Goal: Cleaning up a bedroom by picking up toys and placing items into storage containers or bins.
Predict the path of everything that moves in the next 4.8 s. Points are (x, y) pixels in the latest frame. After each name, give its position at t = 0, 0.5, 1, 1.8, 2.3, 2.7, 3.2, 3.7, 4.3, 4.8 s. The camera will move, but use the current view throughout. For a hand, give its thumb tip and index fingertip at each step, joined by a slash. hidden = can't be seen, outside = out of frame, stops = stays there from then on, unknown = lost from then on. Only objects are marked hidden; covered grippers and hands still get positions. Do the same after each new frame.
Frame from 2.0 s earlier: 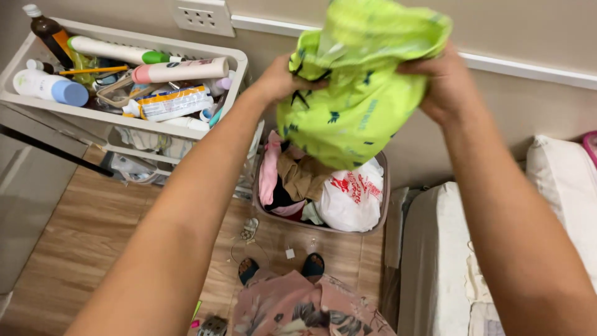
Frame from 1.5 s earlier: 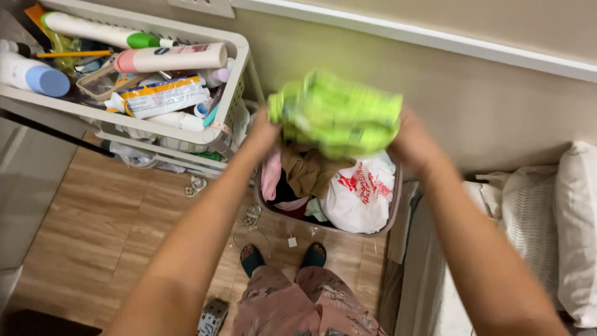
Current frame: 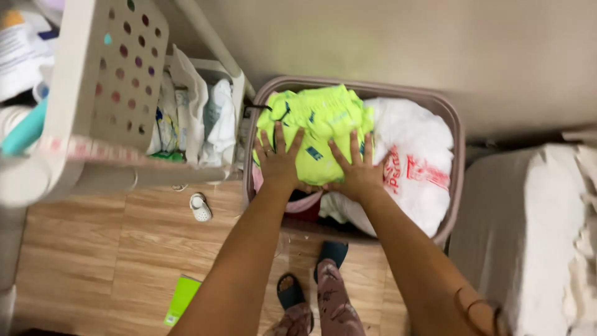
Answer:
neon green shorts: (315, 133) (292, 108) stops
mauve perforated hamper lid: hidden outside outside outside (423, 285) (362, 213) (357, 147) (341, 147) (344, 139) (342, 140)
left hand: (311, 191)/(301, 127) (406, 209)/(424, 158) outside outside/(535, 330) (344, 273)/(331, 259) (253, 199)/(237, 177) (273, 129)/(241, 102) (345, 122)/(308, 82) (343, 96)/(321, 59) (340, 113)/(321, 87)
right hand: (323, 190)/(329, 142) (426, 209)/(491, 181) outside outside outside (509, 256)/(510, 232) (462, 164)/(471, 157) (405, 139)/(430, 102) (385, 148)/(416, 107) (373, 133)/(401, 89)

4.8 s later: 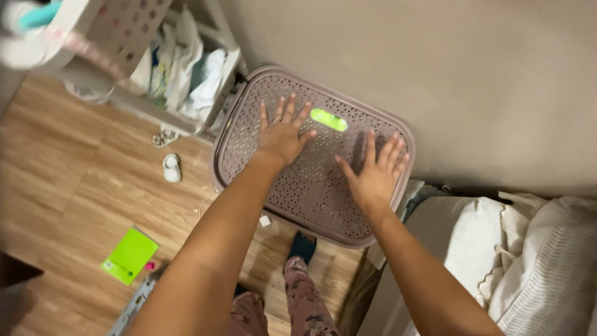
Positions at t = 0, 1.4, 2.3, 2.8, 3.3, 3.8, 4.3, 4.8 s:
mauve perforated hamper lid: (312, 157) hidden hidden hidden (216, 177) stops
red and gray toy carrier truck: (136, 304) (136, 304) (155, 329) outside outside outside (254, 302) (297, 177)
left hand: (315, 132)/(308, 103) outside outside outside outside outside (167, 280)/(213, 230) (247, 151)/(273, 131)
right hand: (337, 160)/(374, 131) outside outside/(147, 326) outside outside outside/(24, 318) (258, 273)/(248, 217) (300, 146)/(294, 135)

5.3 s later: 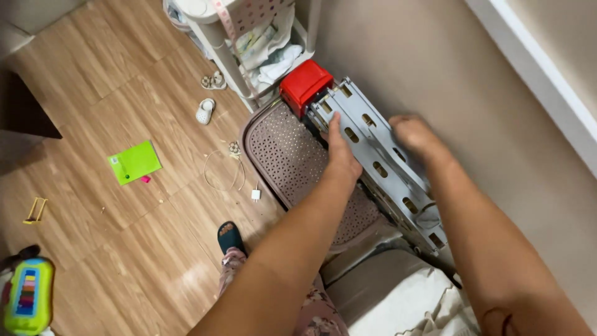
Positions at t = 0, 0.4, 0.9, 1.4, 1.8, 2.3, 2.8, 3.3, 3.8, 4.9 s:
red and gray toy carrier truck: (368, 154) (367, 151) (400, 163) stops
lime green toy xylophone: (28, 294) (28, 294) (28, 294) (28, 294) (28, 294) (28, 294) (28, 294) (42, 291) (26, 296) outside
left hand: (335, 115)/(333, 125) (336, 104)/(329, 123) (201, 93)/(231, 89) outside outside outside/(17, 317) (61, 306)/(71, 299) (76, 302)/(85, 304) (77, 303)/(78, 301) (24, 265)/(6, 245)
right hand: (388, 121)/(379, 131) (372, 87)/(376, 96) (181, 91)/(209, 93) outside outside outside (43, 249)/(58, 246) (78, 241)/(89, 236) (64, 251)/(65, 252) (111, 204)/(106, 185)

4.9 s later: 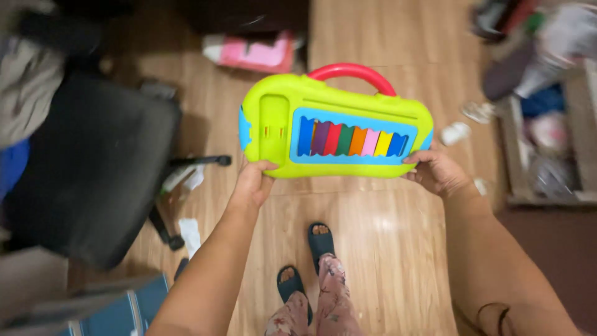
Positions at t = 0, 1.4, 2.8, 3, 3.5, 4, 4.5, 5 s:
lime green toy xylophone: (336, 131) outside outside outside outside outside hidden hidden
left hand: (276, 165)/(266, 133) outside outside outside outside (396, 87)/(378, 85) (288, 131)/(284, 139) (323, 113)/(320, 118)
right hand: (409, 159)/(407, 134) outside outside outside outside (505, 128)/(531, 109) (417, 107)/(431, 91) (408, 86)/(416, 84)

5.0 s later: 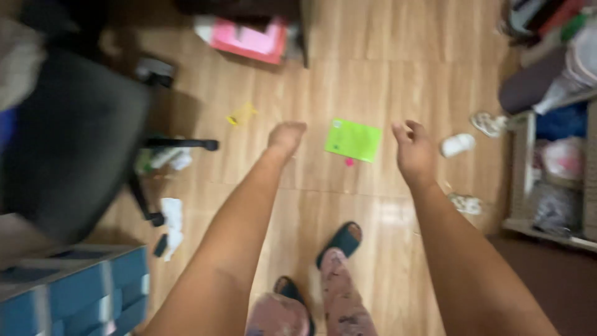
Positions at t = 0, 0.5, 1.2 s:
left hand: (307, 130)/(305, 133) (327, 123)/(316, 122) (321, 127)/(316, 129)
right hand: (395, 129)/(408, 125) (366, 124)/(371, 126) (360, 135)/(363, 135)

